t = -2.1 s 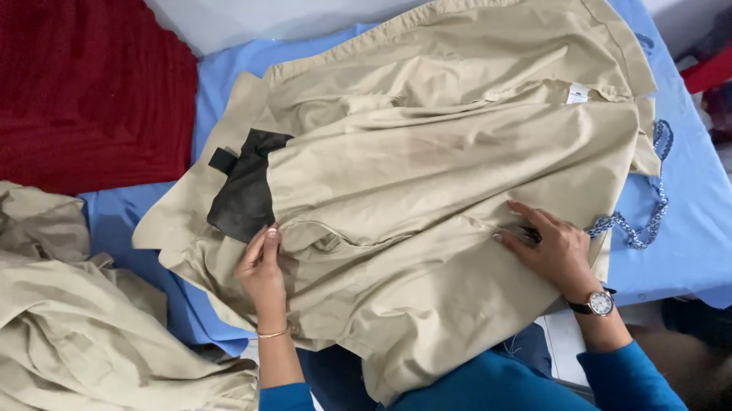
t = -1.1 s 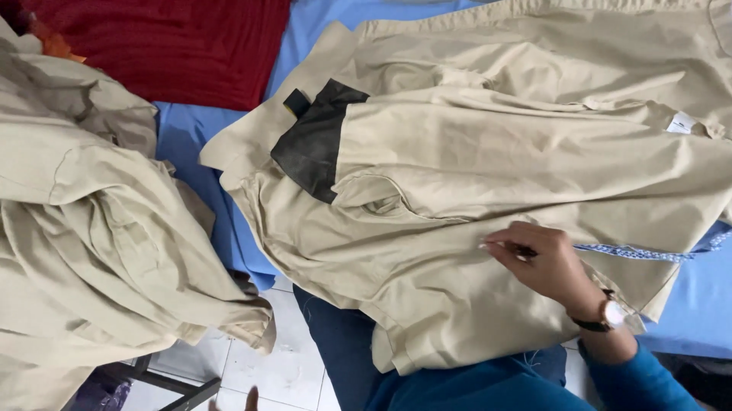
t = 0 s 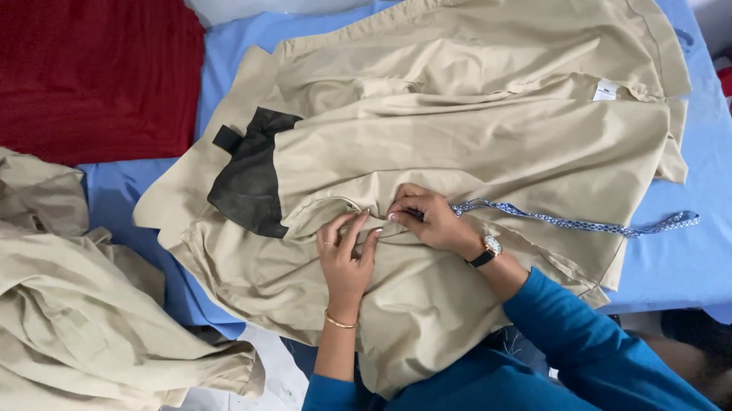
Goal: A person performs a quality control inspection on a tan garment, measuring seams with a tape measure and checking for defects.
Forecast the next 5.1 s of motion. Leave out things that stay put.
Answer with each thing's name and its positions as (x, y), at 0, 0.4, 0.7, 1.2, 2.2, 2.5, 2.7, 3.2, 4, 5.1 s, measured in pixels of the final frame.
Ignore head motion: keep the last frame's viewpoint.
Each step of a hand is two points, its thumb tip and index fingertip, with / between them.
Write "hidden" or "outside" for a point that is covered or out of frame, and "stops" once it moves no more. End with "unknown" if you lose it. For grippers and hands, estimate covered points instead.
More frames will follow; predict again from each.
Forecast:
black thread snips with blue patterned cord: (414, 213) (422, 215) (414, 228) (388, 234) (386, 230) stops
left hand: (378, 228)/(370, 213) (372, 226)/(369, 222) (372, 230)/(370, 225) (372, 228)/(370, 222) (370, 229)/(371, 223) (372, 230)/(372, 224) stops
right hand: (388, 218)/(388, 218) (403, 218)/(399, 212) (403, 238)/(401, 224) (387, 241)/(392, 228) (390, 238)/(400, 233) (390, 237)/(399, 231) stops

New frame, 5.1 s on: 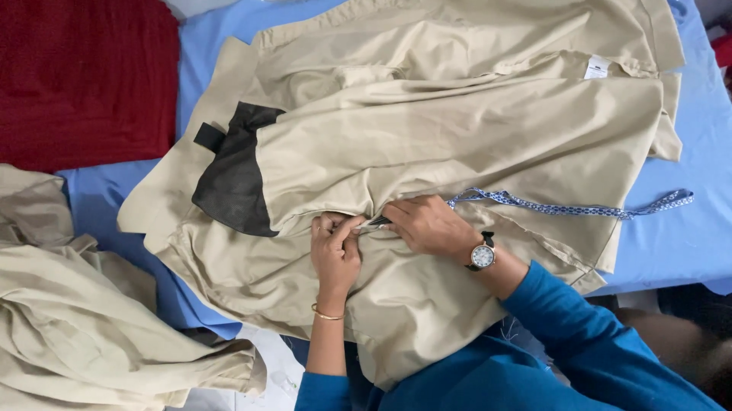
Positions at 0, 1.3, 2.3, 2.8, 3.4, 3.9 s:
tan shirt with dark collar lining: (408, 144) (417, 154) (438, 157) (433, 160) (425, 159) (427, 159)
black thread snips with blue patterned cord: (379, 220) hidden (570, 260) (561, 257) (574, 256) (612, 266)
left hand: (356, 224)/(366, 220) (344, 219)/(345, 219) (554, 257)/(559, 241) (549, 254)/(556, 241) (552, 255)/(557, 246) (554, 250)/(550, 248)

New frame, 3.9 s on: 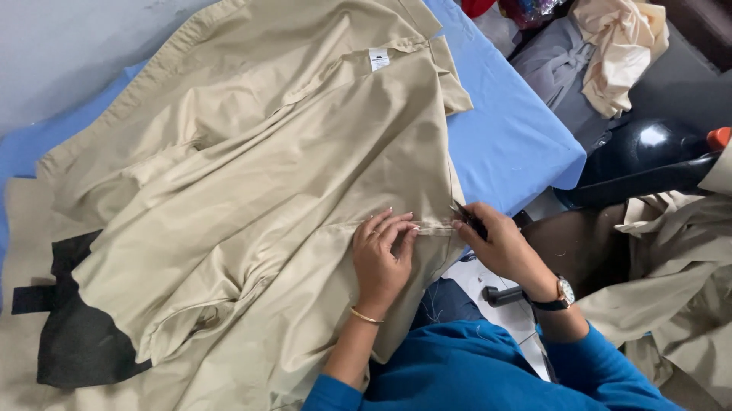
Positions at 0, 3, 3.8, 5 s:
tan shirt with dark collar lining: (269, 205) (279, 217) (270, 182) (278, 180)
black thread snips with blue patterned cord: (469, 218) (464, 274) (459, 149) (477, 147)
right hand: (455, 226)/(455, 215) (462, 275)/(432, 259) (439, 152)/(473, 166) (448, 145)/(457, 149)

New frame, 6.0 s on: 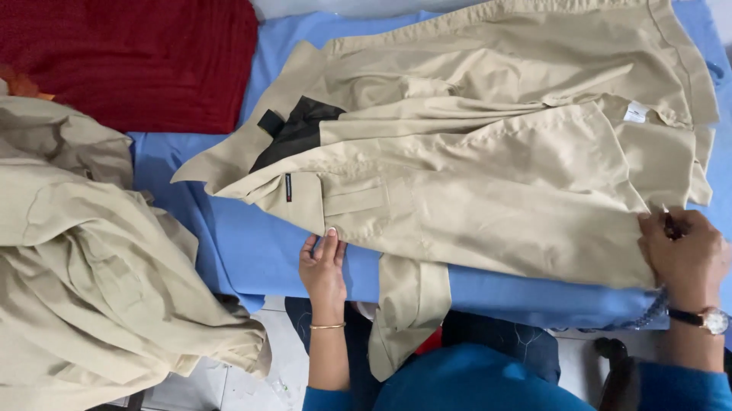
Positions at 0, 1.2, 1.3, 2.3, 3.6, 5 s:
tan shirt with dark collar lining: (463, 148) (436, 156) (435, 155) (439, 155) (442, 154) (445, 153)
black thread snips with blue patterned cord: (671, 226) (370, 227) (370, 227) (357, 233) (349, 234) (388, 202)
left hand: (330, 232)/(315, 234) (348, 241)/(323, 227) (349, 241)/(323, 227) (347, 242)/(325, 243) (347, 241)/(326, 248) (297, 256)/(296, 251)
right hand: (649, 213)/(663, 222) (363, 239)/(368, 221) (362, 239)/(367, 221) (354, 241)/(357, 226) (351, 234)/(367, 236) (386, 209)/(384, 209)

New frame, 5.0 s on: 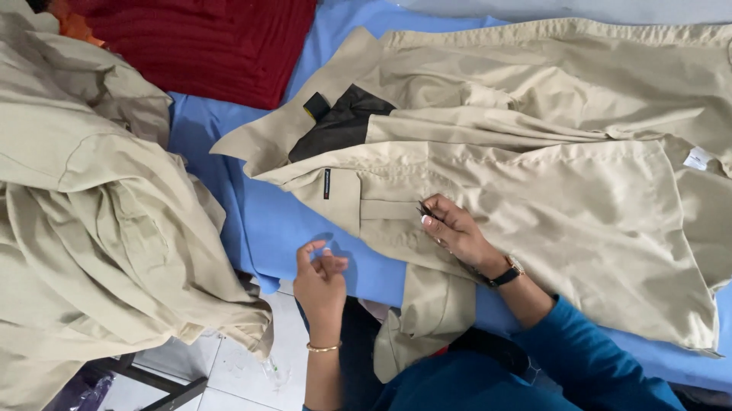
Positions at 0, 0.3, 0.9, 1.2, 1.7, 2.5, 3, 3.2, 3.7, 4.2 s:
black thread snips with blue patterned cord: (428, 211) (429, 208) (422, 217) (342, 196) (336, 189) stops
left hand: (326, 250)/(325, 245) (353, 183)/(325, 160) (327, 192)/(318, 191) (324, 196)/(321, 193) stops
right hand: (425, 219)/(422, 217) (427, 214)/(424, 214) (411, 222)/(410, 218) (342, 206)/(351, 192) (333, 198)/(341, 183) stops

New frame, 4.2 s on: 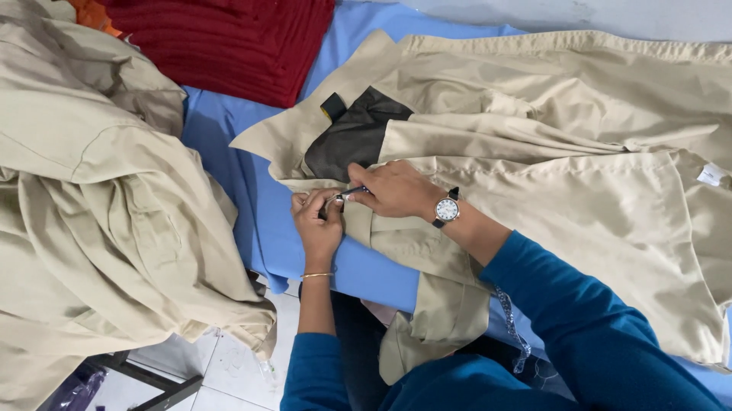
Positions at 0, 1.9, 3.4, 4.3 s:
tan shirt with dark collar lining: (509, 176) (531, 179) (578, 142) (584, 144)
black thread snips with blue patterned cord: (356, 191) (727, 347) outside outside
left hand: (339, 198)/(341, 197) (343, 236)/(334, 214) (432, 125)/(428, 110) (483, 288)/(469, 239)
right hand: (354, 198)/(359, 185) (695, 343)/(722, 354) outside outside

